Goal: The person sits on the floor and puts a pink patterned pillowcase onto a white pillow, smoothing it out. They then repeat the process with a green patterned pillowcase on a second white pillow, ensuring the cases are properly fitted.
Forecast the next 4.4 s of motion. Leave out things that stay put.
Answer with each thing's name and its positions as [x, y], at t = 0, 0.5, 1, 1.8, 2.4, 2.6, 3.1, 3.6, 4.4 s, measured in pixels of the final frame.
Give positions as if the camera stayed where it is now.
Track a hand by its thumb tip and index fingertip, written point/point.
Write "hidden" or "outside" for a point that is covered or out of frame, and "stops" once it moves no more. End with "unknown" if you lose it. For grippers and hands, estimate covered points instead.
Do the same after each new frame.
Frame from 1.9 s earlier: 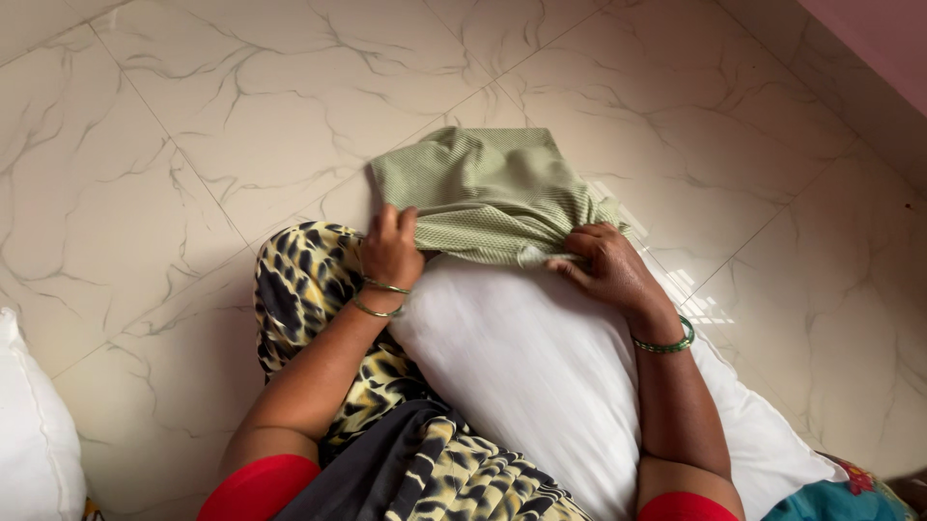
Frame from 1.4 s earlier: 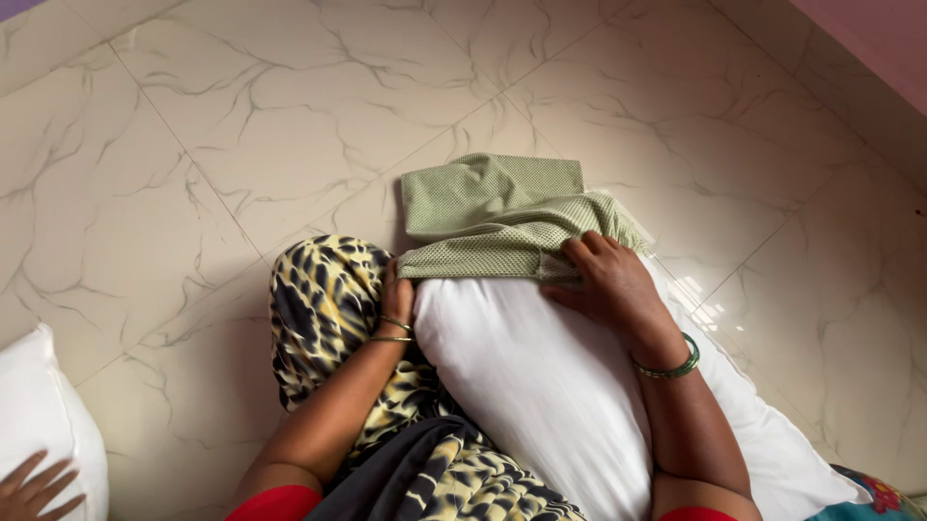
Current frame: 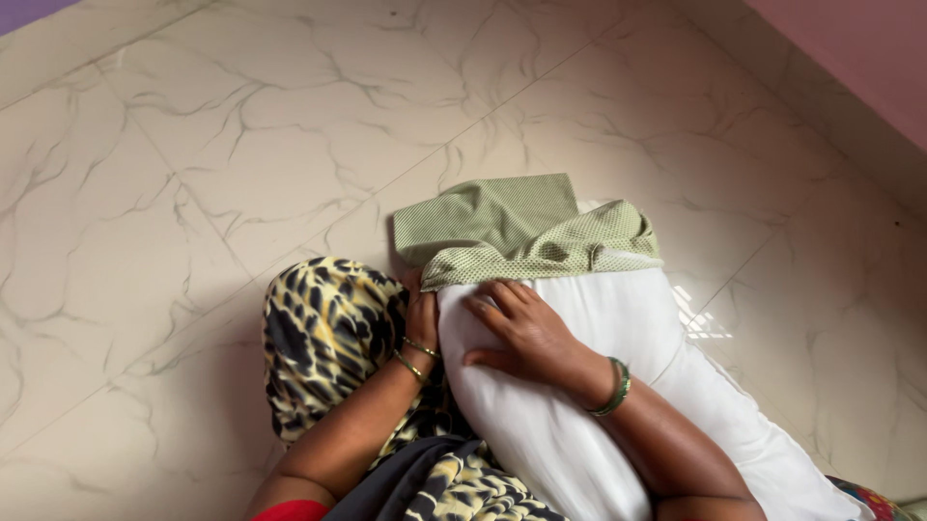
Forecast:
green checked pillowcase: [519, 232] [508, 228] [509, 238] [500, 277] [486, 261] [483, 261] [485, 266] [487, 266] [498, 275]
white pillow: [594, 398] [598, 386] [602, 393] [608, 407] [597, 410] [594, 413] [602, 416] [597, 421] [605, 420]
left hand: [430, 281]/[435, 266] [446, 279]/[448, 267] [511, 339]/[518, 330] [506, 414]/[498, 398] [577, 295]/[576, 239] [590, 272]/[607, 247] [628, 311]/[629, 297] [629, 304]/[625, 300] [649, 350]/[652, 341]
right hand: [473, 354]/[478, 296] [491, 317]/[495, 286] [513, 298]/[522, 284] [633, 269]/[625, 277] [647, 274]/[623, 255] [623, 304]/[622, 268] [576, 323]/[570, 315] [564, 321]/[561, 313] [624, 315]/[610, 327]

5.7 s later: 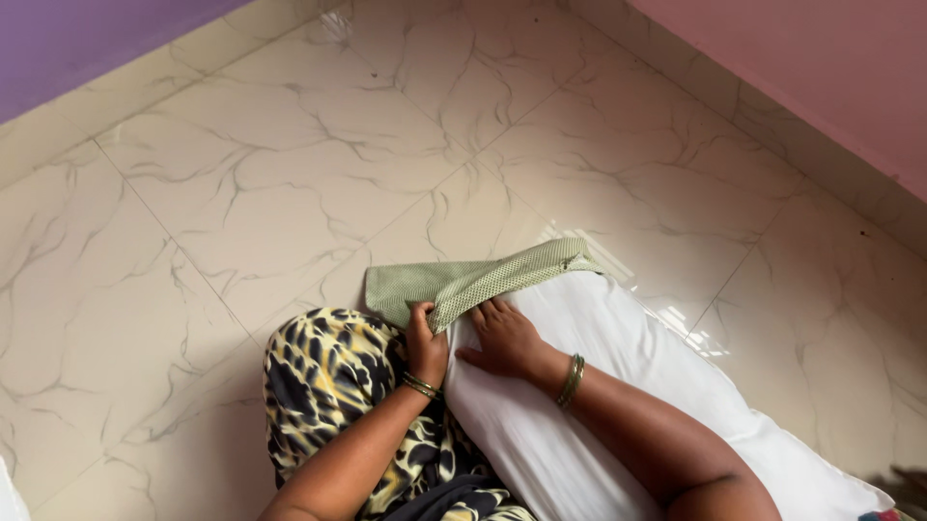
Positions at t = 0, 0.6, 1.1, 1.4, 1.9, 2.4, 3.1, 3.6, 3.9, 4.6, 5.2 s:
green checked pillowcase: [478, 282] [478, 265] [504, 252] [507, 253] [531, 308] [517, 307] [479, 219] [471, 223] [466, 307] [506, 244] [540, 274]
white pillow: [616, 405] [604, 389] [602, 398] [618, 410] [623, 430] [622, 434] [571, 402] [554, 408] [566, 411] [622, 394] [628, 406]
left hand: [440, 322]/[433, 304] [465, 287]/[467, 271] [463, 286]/[466, 280] [490, 302]/[493, 283] [548, 398]/[544, 390] [513, 418]/[501, 402] [455, 319]/[435, 291] [465, 259]/[469, 252] [517, 424]/[528, 415] [521, 341]/[524, 329] [461, 342]/[466, 312]
right hand: [461, 356]/[469, 306] [496, 273]/[497, 263] [560, 244]/[564, 244] [542, 258]/[548, 255] [543, 293]/[543, 277] [689, 292]/[677, 306] [525, 296]/[536, 256] [482, 298]/[485, 257] [481, 312]/[478, 286] [701, 397]/[678, 332] [705, 378]/[692, 357]

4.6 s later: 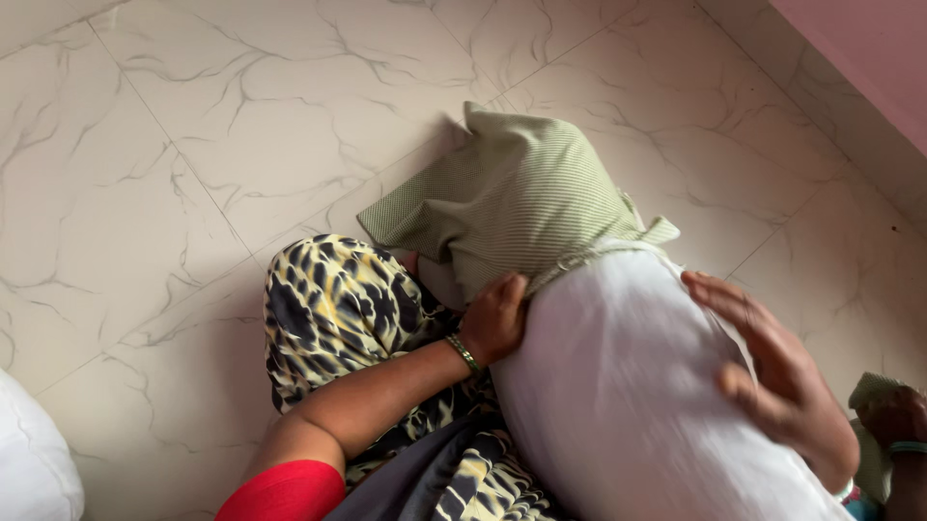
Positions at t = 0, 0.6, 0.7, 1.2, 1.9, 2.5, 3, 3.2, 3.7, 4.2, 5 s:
green checked pillowcase: [521, 200] [549, 238] [540, 240] [506, 115] [445, 146] [433, 163] [437, 194] [472, 206] [441, 200] [499, 205] [496, 225]
white pillow: [616, 362] [615, 378] [615, 384] [586, 314] [471, 315] [464, 309] [445, 316] [453, 339] [455, 315] [482, 333] [483, 352]
left hand: [522, 299]/[527, 287] [460, 296]/[469, 267] [454, 308]/[459, 285] [521, 165]/[523, 145] [513, 251]/[526, 240] [470, 278]/[496, 258] [380, 295]/[390, 262] [360, 321]/[370, 283] [352, 310]/[359, 277] [479, 292]/[472, 222] [492, 317]/[494, 312]
right hand: [701, 366]/[688, 302] [695, 360]/[685, 339] [695, 368]/[686, 348] [694, 334]/[681, 320] [500, 240]/[503, 220] [515, 258]/[521, 256] [539, 255]/[539, 243] [558, 310]/[553, 295] [549, 255]/[552, 239] [565, 263]/[565, 248] [566, 338]/[577, 331]

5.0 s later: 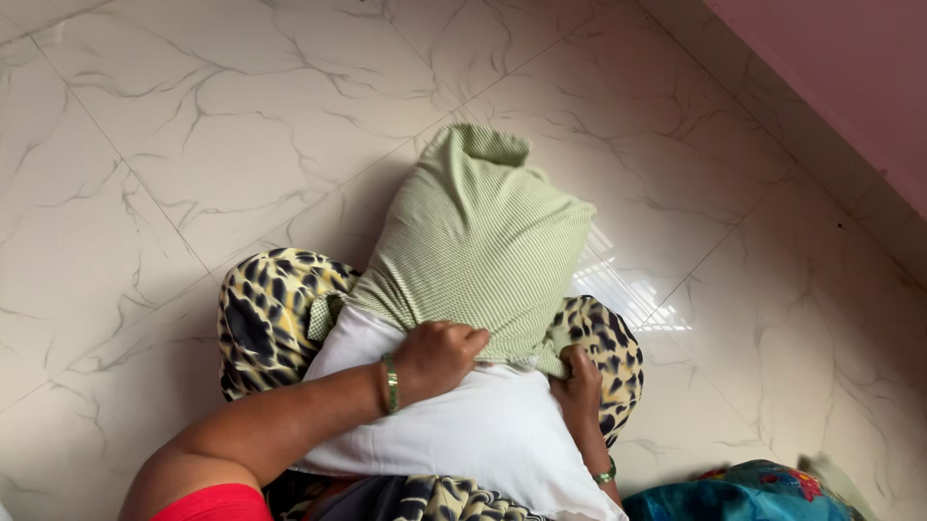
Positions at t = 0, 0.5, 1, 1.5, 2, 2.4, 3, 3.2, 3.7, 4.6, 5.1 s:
green checked pillowcase: [475, 253] [486, 138] [484, 180] [486, 173] [495, 207] [450, 211] [407, 236] [413, 231] [498, 289] [442, 227] [458, 263]
white pillow: [463, 384] [537, 308] [441, 305] [442, 303] [444, 328] [448, 336] [429, 357] [434, 349] [472, 389] [476, 358] [476, 399]
left hand: [472, 349]/[474, 344] [474, 226]/[466, 241] [418, 257]/[416, 239] [403, 215]/[412, 201] [417, 233]/[427, 220] [376, 301]/[389, 288] [324, 377]/[320, 367] [325, 373]/[327, 361] [331, 408]/[336, 391] [448, 333]/[464, 307] [378, 328]/[370, 294]
right hand: [548, 364]/[558, 357] [561, 303]/[566, 290] [440, 299]/[449, 285] [471, 256]/[476, 226] [471, 294]/[475, 292] [540, 291]/[546, 276] [533, 311]/[527, 290] [543, 291]/[544, 279] [606, 428]/[617, 388] [508, 351]/[502, 275] [524, 397]/[536, 403]

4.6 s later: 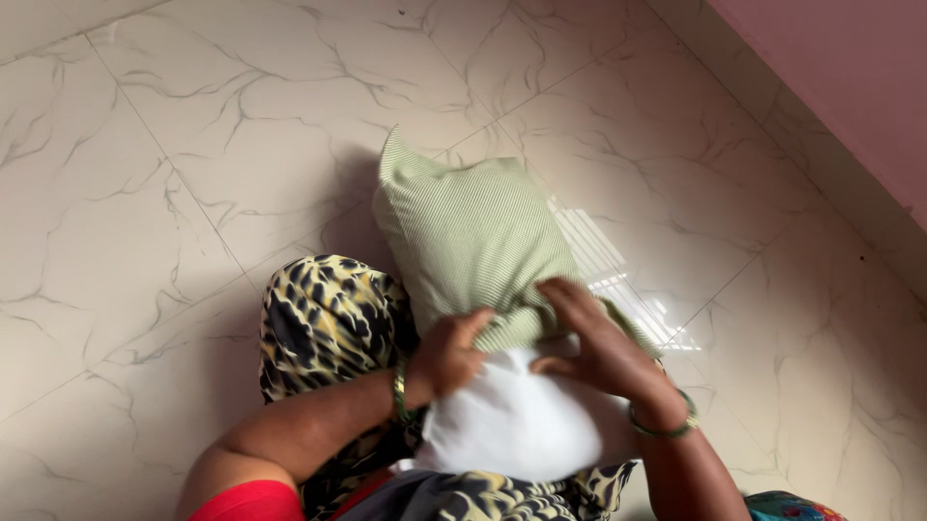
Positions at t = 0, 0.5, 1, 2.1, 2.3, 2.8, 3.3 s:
green checked pillowcase: [475, 243] [489, 279] [494, 272] [498, 270] [503, 263] [490, 253] [511, 283]
white pillow: [504, 373] [505, 414] [511, 416] [501, 398] [513, 379] [496, 366] [485, 418]
left hand: [475, 347]/[491, 322] [407, 339]/[399, 306] [388, 181]/[390, 186] [410, 204]/[411, 206] [415, 214]/[410, 212] [482, 261]/[468, 220] [517, 393]/[531, 331]
right hand: [537, 368]/[534, 293] [553, 415]/[564, 421] [543, 414]/[548, 382] [544, 373]/[532, 342] [621, 331]/[623, 308] [601, 323]/[599, 308] [603, 392]/[583, 398]

